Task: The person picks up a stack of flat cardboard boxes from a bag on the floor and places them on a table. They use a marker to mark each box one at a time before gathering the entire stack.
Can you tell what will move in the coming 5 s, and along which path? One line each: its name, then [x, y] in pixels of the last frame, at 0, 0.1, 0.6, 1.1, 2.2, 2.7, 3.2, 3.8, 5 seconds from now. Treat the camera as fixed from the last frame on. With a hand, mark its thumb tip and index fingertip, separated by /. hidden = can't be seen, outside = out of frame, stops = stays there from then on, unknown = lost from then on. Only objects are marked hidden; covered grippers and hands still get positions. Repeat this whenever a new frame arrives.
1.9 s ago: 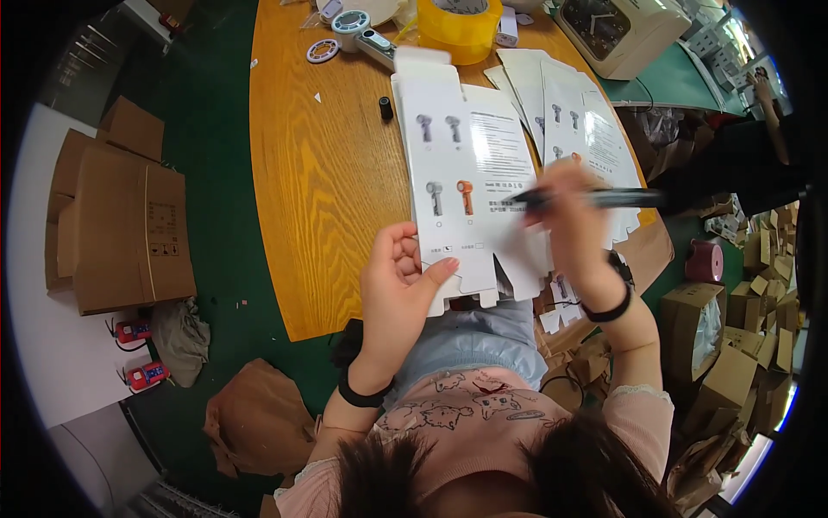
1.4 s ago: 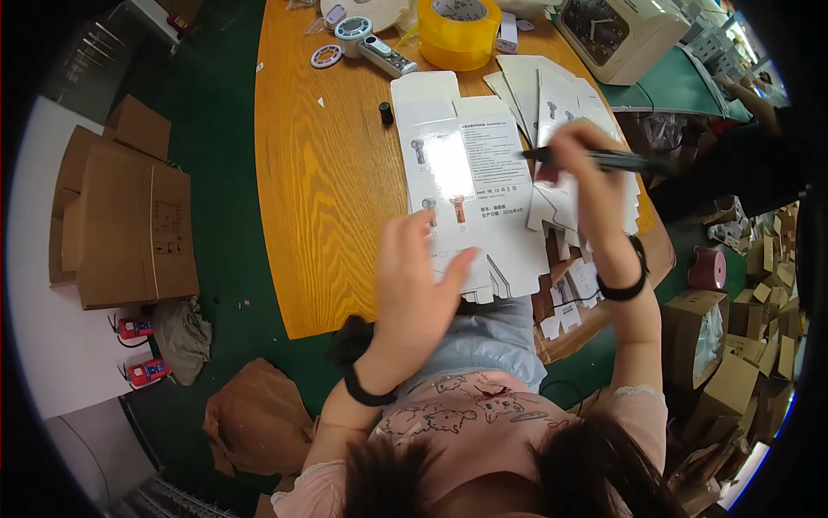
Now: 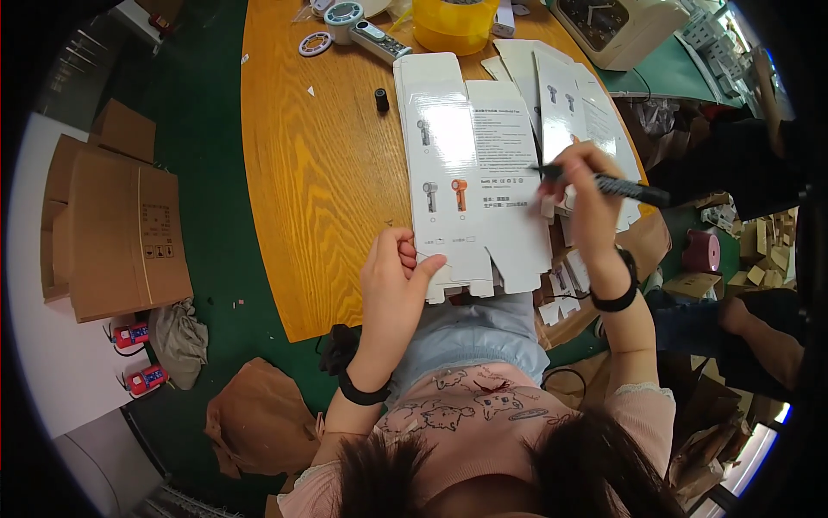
black marker pen: [602, 183] [616, 168] [702, 163] [516, 139] [616, 195] [611, 154] [593, 133] [520, 145] [720, 221]
flat white printed box: [474, 179] [474, 178] [604, 133] [604, 133] [604, 133] hidden hidden hidden hidden
flat white printed box: hidden hidden [475, 159] [467, 180] [486, 183] [567, 120] [567, 120] [567, 120] hidden
flat white printed box: hidden hidden hidden hidden hidden [480, 175] [475, 178] [477, 182] [580, 122]
left hand: [440, 259]/[411, 239] [431, 261]/[411, 242] [543, 217]/[507, 171] [450, 265]/[420, 252] [457, 258]/[426, 236] [456, 242]/[415, 208] [442, 264]/[418, 255] [448, 269]/[425, 257] [573, 218]/[546, 180]
right hand: [568, 160]/[556, 168] [596, 148]/[585, 156] [720, 164]/[702, 155] [471, 141]/[471, 149] [596, 174]/[577, 178] [575, 132]/[561, 139] [558, 121]/[551, 127] [479, 141]/[478, 150] [743, 228]/[725, 213]

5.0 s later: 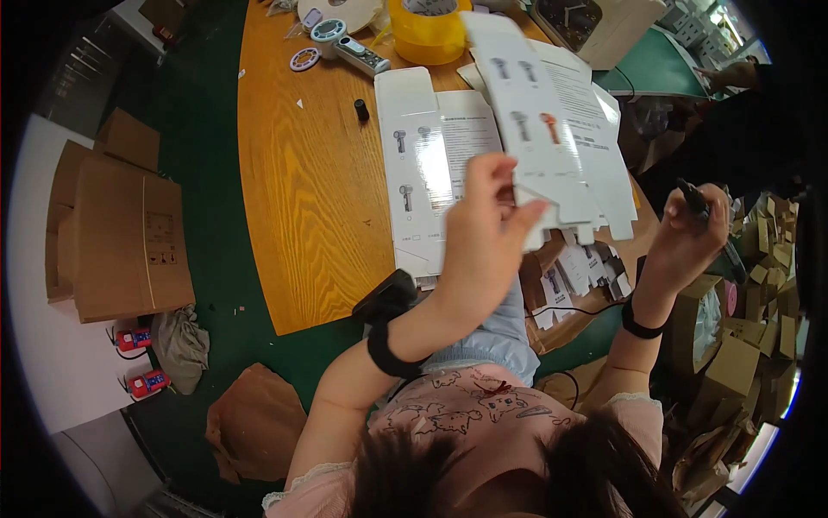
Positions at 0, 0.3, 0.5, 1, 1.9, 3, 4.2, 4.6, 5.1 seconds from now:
black marker pen: [696, 202] [553, 145] [491, 134] [502, 142] [617, 216] [483, 143] [691, 229] [627, 175] [481, 141]
flat white printed box: [439, 168] [439, 168] [441, 171] [438, 178] [467, 179] [572, 113] [572, 113] hidden hidden
flat white printed box: hidden hidden hidden hidden hidden [450, 181] [467, 156] [549, 104] [549, 104]
left hand: [534, 208]/[507, 174] [444, 246]/[406, 209] [428, 262]/[401, 241] [427, 262]/[400, 242] [413, 247]/[390, 216] [425, 263]/[402, 249] [446, 224]/[432, 219] [465, 225]/[434, 193] [430, 254]/[404, 237]
right hand: [722, 208]/[701, 193] [508, 131]/[501, 140] [450, 136]/[450, 145] [457, 141]/[455, 151] [593, 183]/[575, 192] [445, 141]/[446, 151] [693, 204]/[669, 195] [607, 147]/[591, 151] [443, 141]/[443, 148]

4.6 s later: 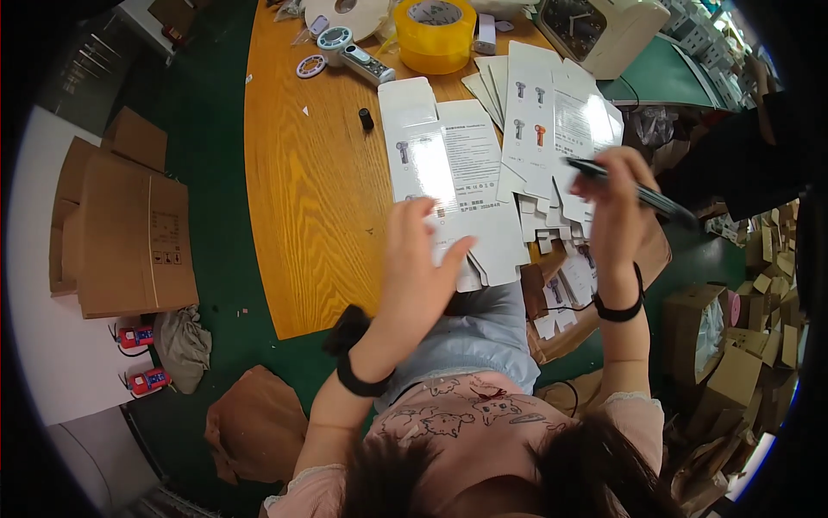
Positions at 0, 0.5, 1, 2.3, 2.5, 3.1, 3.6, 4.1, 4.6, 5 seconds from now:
black marker pen: [630, 189] [484, 153] [498, 218] [621, 193] [491, 164] [487, 157] [483, 242] [664, 227] [565, 168] [484, 164]
flat white printed box: [452, 184] [449, 188] [450, 187] [567, 115] [567, 115] [567, 115] [567, 115] [567, 115] hidden hidden
flat white printed box: hidden hidden hidden [451, 182] [450, 188] [449, 189] [453, 189] [452, 183] [574, 123] [574, 123]
left hand: [465, 237]/[435, 205] [431, 265]/[405, 247] [430, 265]/[405, 252] [443, 242]/[412, 207] [431, 269]/[406, 247] [439, 274]/[415, 253] [437, 273]/[416, 253] [419, 250]/[395, 224] [434, 253]/[401, 221] [436, 270]/[413, 244]
right hand: [609, 161]/[594, 164] [445, 152]/[446, 158] [453, 213]/[454, 219] [598, 159]/[588, 153] [455, 160]/[456, 165] [452, 154]/[451, 163] [444, 242]/[450, 243] [663, 201]/[638, 197] [527, 151]/[519, 158] [446, 161]/[447, 169]

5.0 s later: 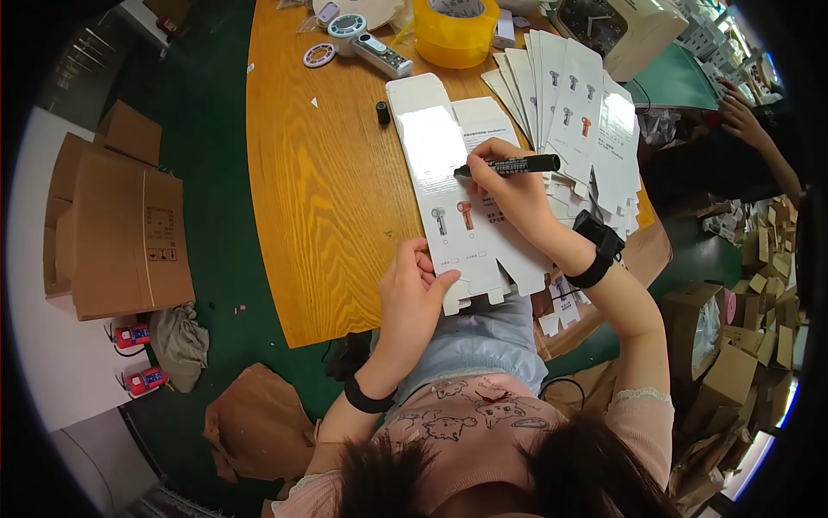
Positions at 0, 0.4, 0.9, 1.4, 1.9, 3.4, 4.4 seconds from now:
black marker pen: [507, 167] [525, 219] [519, 249] [717, 282] [573, 170] [663, 222] [538, 188]
flat white printed box: [471, 194] [472, 192] [476, 194] [534, 159] [587, 153] stops
flat white printed box: hidden hidden hidden [464, 156] [476, 190] [626, 174] [497, 209]
left hand: [454, 274]/[431, 248] [453, 273]/[430, 244] [452, 273]/[431, 244] [530, 204]/[510, 175] [443, 256]/[416, 222] [589, 249]/[598, 226] [459, 284]/[441, 254]
right hand: [469, 163]/[468, 170] [482, 210]/[481, 214] [485, 245]/[485, 245] [726, 264]/[710, 250] [544, 153]/[534, 157] [646, 208]/[660, 193] [502, 184]/[502, 179]

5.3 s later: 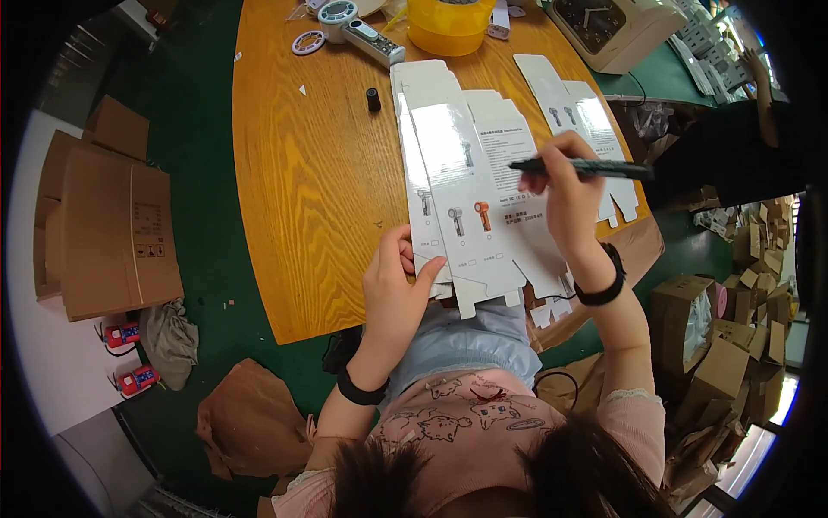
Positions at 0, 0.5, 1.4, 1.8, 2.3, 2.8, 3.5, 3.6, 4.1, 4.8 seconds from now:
black marker pen: [582, 167] [525, 256] [664, 245] [596, 206] [517, 143] [537, 206] [653, 243] [681, 261] [576, 165] [509, 139]
flat white printed box: [490, 201] [490, 198] [615, 139] [600, 139] [600, 139] [600, 139] [600, 139] [600, 139] hidden hidden
flat white printed box: [417, 175] [417, 175] [462, 177] [475, 184] [480, 193] [476, 192] [473, 186] [503, 160] [588, 137] [588, 137]
flat white printed box: hidden hidden hidden hidden hidden hidden hidden [452, 150] [471, 179] [469, 186]
left hand: [440, 261]/[414, 232] [437, 258]/[412, 229] [438, 258]/[419, 230] [457, 264]/[441, 243] [460, 268]/[443, 246] [457, 265]/[440, 245] [465, 266]/[445, 230] [507, 248]/[481, 204] [448, 251]/[418, 218] [463, 271]/[432, 239]
right hand: [535, 154]/[536, 166] [484, 256]/[491, 255] [648, 223]/[657, 211] [565, 189]/[554, 169] [475, 147]/[481, 154] [489, 209]/[495, 213] [615, 228]/[607, 231] [663, 237]/[651, 238] [540, 159]/[538, 165] [471, 143]/[474, 150]

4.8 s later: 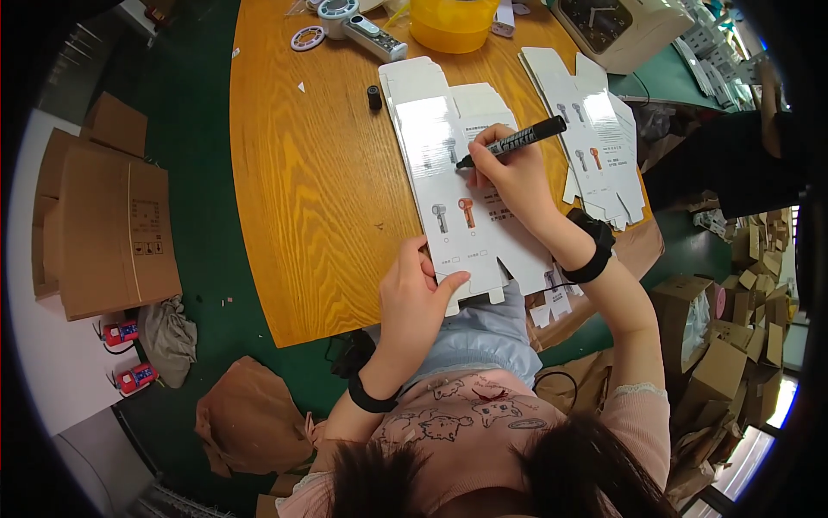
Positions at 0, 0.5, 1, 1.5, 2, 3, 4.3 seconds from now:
black marker pen: [512, 142] [532, 150] [512, 236] [700, 261] [529, 143] [514, 224] [662, 210]
flat white printed box: [471, 190] [473, 192] [473, 188] [551, 158] [604, 144] [604, 144] hidden
flat white printed box: hidden hidden hidden [454, 158] [468, 183] [465, 179] [605, 145]
left hand: [463, 276]/[432, 244] [465, 277]/[433, 245] [461, 274]/[429, 243] [545, 241]/[499, 190] [449, 260]/[412, 229] [450, 260]/[422, 234] [477, 243]/[436, 201]
right hand: [473, 147]/[476, 153] [481, 158]/[485, 164] [466, 248]/[472, 244] [691, 236]/[679, 233] [492, 145]/[492, 152] [469, 230]/[473, 227] [640, 182]/[629, 184]

